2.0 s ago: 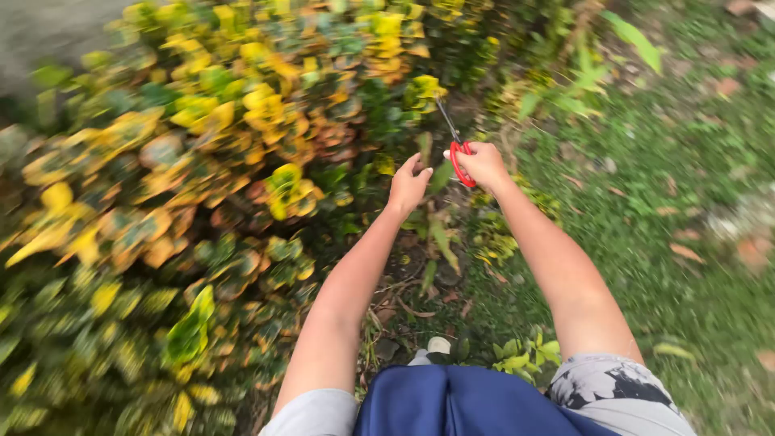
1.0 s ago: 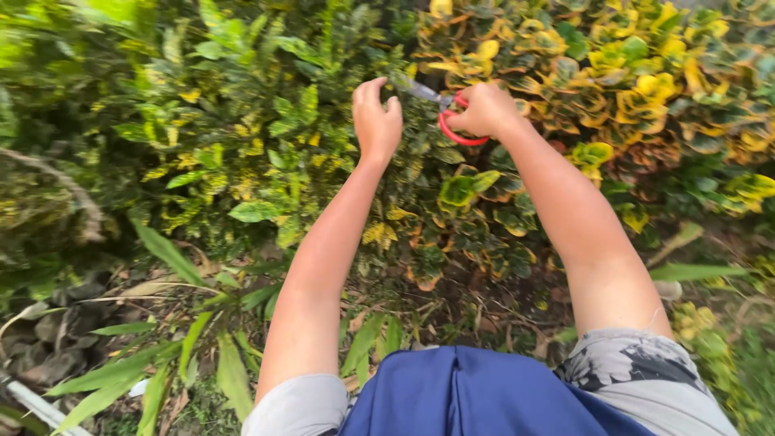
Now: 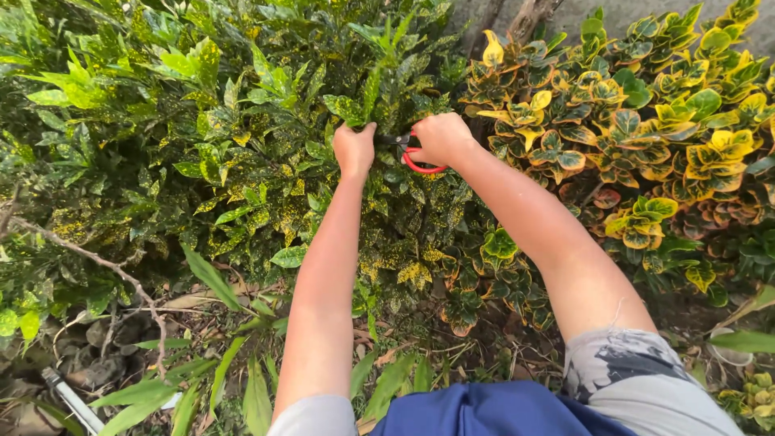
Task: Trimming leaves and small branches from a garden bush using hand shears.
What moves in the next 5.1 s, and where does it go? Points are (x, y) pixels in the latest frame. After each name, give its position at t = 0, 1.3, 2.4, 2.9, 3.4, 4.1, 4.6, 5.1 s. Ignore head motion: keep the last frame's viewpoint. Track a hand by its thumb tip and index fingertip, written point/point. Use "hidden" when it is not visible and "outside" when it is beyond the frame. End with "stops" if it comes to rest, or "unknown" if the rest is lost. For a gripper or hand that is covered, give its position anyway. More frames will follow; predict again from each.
red-handled shears: (409, 145) (665, 201) outside outside (648, 173) (406, 132) (389, 129) (404, 136)
small speckled leafy sprig: (357, 107) (634, 179) outside hidden hidden hidden hidden hidden
green leafy sprig: (387, 39) (387, 39) (387, 39) (387, 39) (387, 39) (387, 39) (364, 89) (335, 86)
left hand: (373, 124)/(366, 122) (636, 204)/(628, 187) outside outside (616, 161)/(609, 144) (347, 118)/(316, 106) (364, 111)/(357, 106) (357, 106)/(353, 107)
right hand: (409, 159)/(433, 143) (650, 199)/(654, 218) outside outside (644, 190)/(659, 192) (402, 148)/(423, 118) (389, 146)/(399, 118) (404, 145)/(425, 135)

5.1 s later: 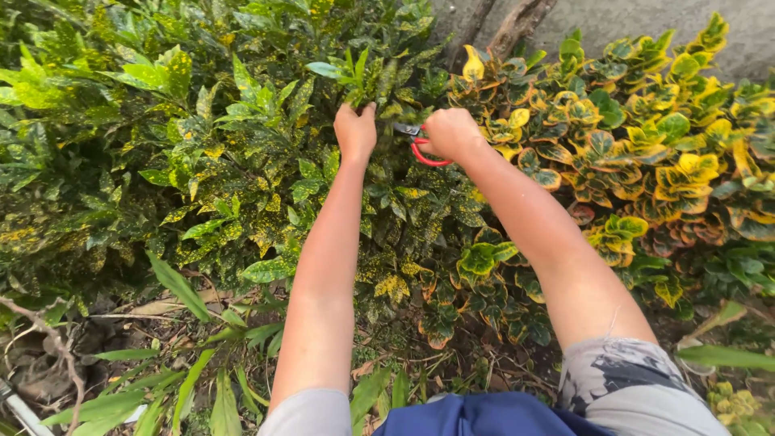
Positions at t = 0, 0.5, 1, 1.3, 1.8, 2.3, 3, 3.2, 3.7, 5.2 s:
red-handled shears: (419, 138) (490, 128) (674, 195) (774, 268) outside outside (757, 235) (683, 202) (472, 184) (301, 200)
green leafy sprig: (351, 79) (432, 86) (647, 158) (749, 233) outside hidden hidden hidden hidden hidden
broad green leafy sprig: (259, 99) (259, 99) (259, 99) (259, 99) (259, 99) (259, 99) (259, 99) (259, 99) (259, 99) (210, 158)
left hand: (371, 103)/(365, 105) (444, 114)/(440, 112) (639, 192)/(632, 182) (726, 266)/(715, 258) outside outside (697, 223)/(680, 217) (624, 190)/(609, 182) (418, 172)/(407, 161) (252, 181)/(244, 198)
right hand: (419, 148)/(442, 138) (478, 131)/(498, 148) (658, 195)/(666, 219) (756, 262)/(762, 288) outside outside (740, 238)/(749, 250) (667, 208)/(677, 216) (466, 195)/(491, 198) (308, 213)/(317, 181)

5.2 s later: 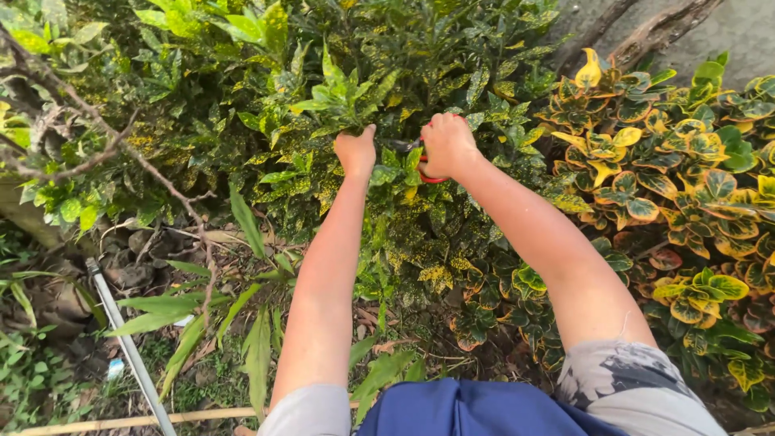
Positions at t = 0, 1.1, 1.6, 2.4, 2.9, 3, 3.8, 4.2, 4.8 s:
red-handled shears: (417, 153) (474, 134) (663, 158) outside outside outside outside outside (654, 196)
broad green leafy sprig: (343, 97) (394, 79) (649, 98) outside outside outside hidden hidden hidden
left hand: (373, 126)/(360, 142) (421, 117)/(406, 124) (635, 148)/(612, 149) outside outside outside outside outside/(774, 222) (609, 164)/(588, 148)
right hand: (420, 166)/(435, 137) (466, 139)/(495, 156) (646, 161)/(656, 182) outside outside outside outside outside (638, 201)/(646, 214)

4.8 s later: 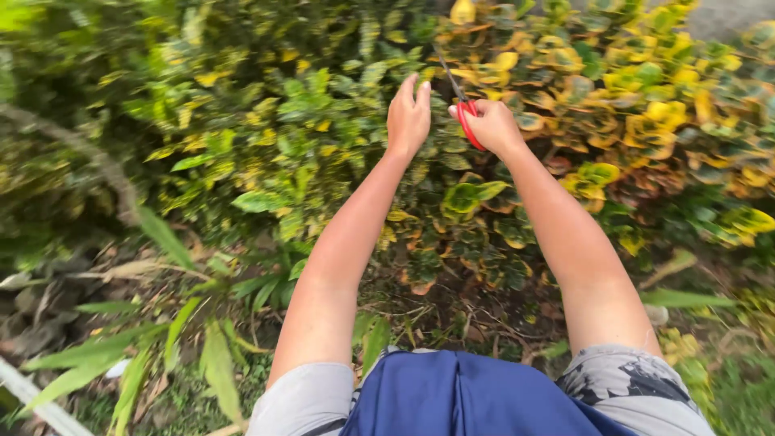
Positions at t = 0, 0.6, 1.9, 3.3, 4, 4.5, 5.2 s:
red-handled shears: (464, 105) (294, 98) (192, 125) (325, 53) (555, 112) (659, 219) (745, 372)
slender speckled leafy sprig: hidden (175, 62) (142, 51) (253, 19) (514, 62) (637, 151) (737, 287)
left hand: (425, 83)/(414, 75) (208, 110)/(205, 101) (141, 105)/(147, 105) (264, 55)/(258, 50) (499, 103)/(495, 98) (600, 189)/(599, 184) (696, 315)/(688, 297)
right hand: (450, 110)/(465, 123) (289, 114)/(311, 83) (199, 130)/(220, 119) (309, 56)/(345, 81) (541, 112)/(564, 131) (643, 228)/(664, 240) (724, 367)/(748, 394)

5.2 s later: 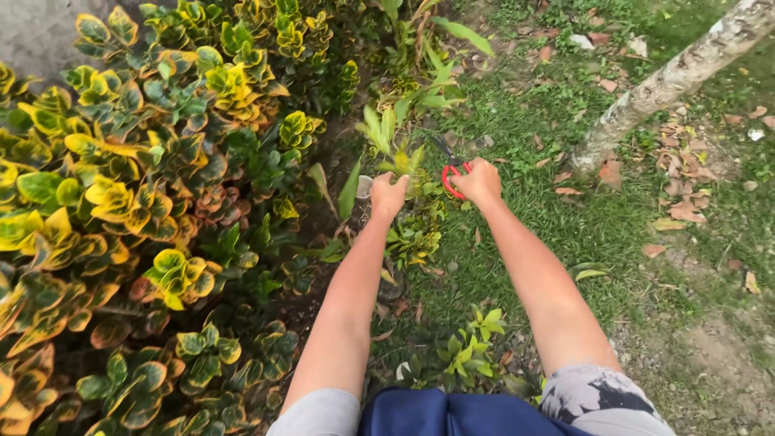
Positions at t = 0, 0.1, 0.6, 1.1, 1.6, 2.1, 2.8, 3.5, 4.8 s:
red-handled shears: (455, 168) (457, 166) (378, 150) (177, 198) outside outside outside outside outside
left hand: (406, 176)/(390, 172) (411, 173)/(392, 168) (321, 163)/(310, 163) (86, 255)/(73, 252) outside outside outside outside outside
right hand: (450, 180)/(470, 173) (453, 178)/(472, 172) (374, 161)/(400, 153) (175, 225)/(195, 174) outside outside outside outside outside

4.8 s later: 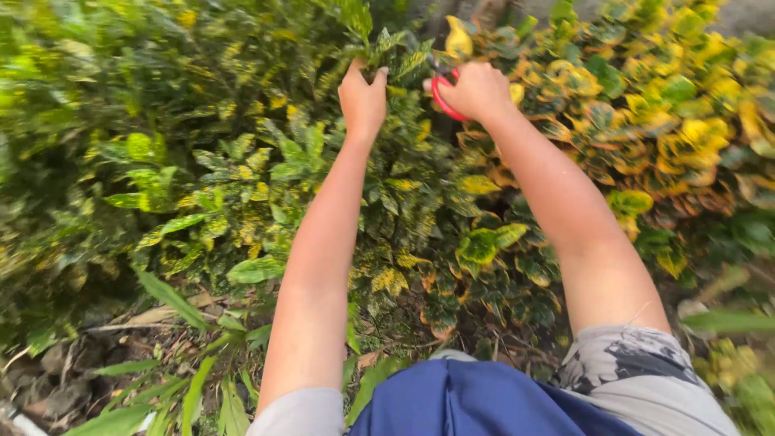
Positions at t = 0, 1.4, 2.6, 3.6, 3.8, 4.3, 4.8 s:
red-handled shears: (442, 81) outside (581, 123) (342, 108) (331, 107) (321, 112) (312, 115)
long green leafy sprig: (375, 36) outside hidden hidden hidden hidden hidden
bushy green leafy sprig: hidden hidden hidden hidden (253, 15) (250, 45) (225, 55)
left hand: (383, 67)/(368, 59) outside/(769, 316) (532, 103)/(521, 87) (270, 103)/(257, 96) (272, 103)/(260, 95) (280, 98)/(261, 91) (277, 93)/(275, 94)
right hand: (425, 85)/(463, 91) outside (561, 126)/(590, 142) (335, 119)/(363, 96) (325, 112)/(349, 96) (322, 126)/(338, 104) (315, 135)/(329, 99)

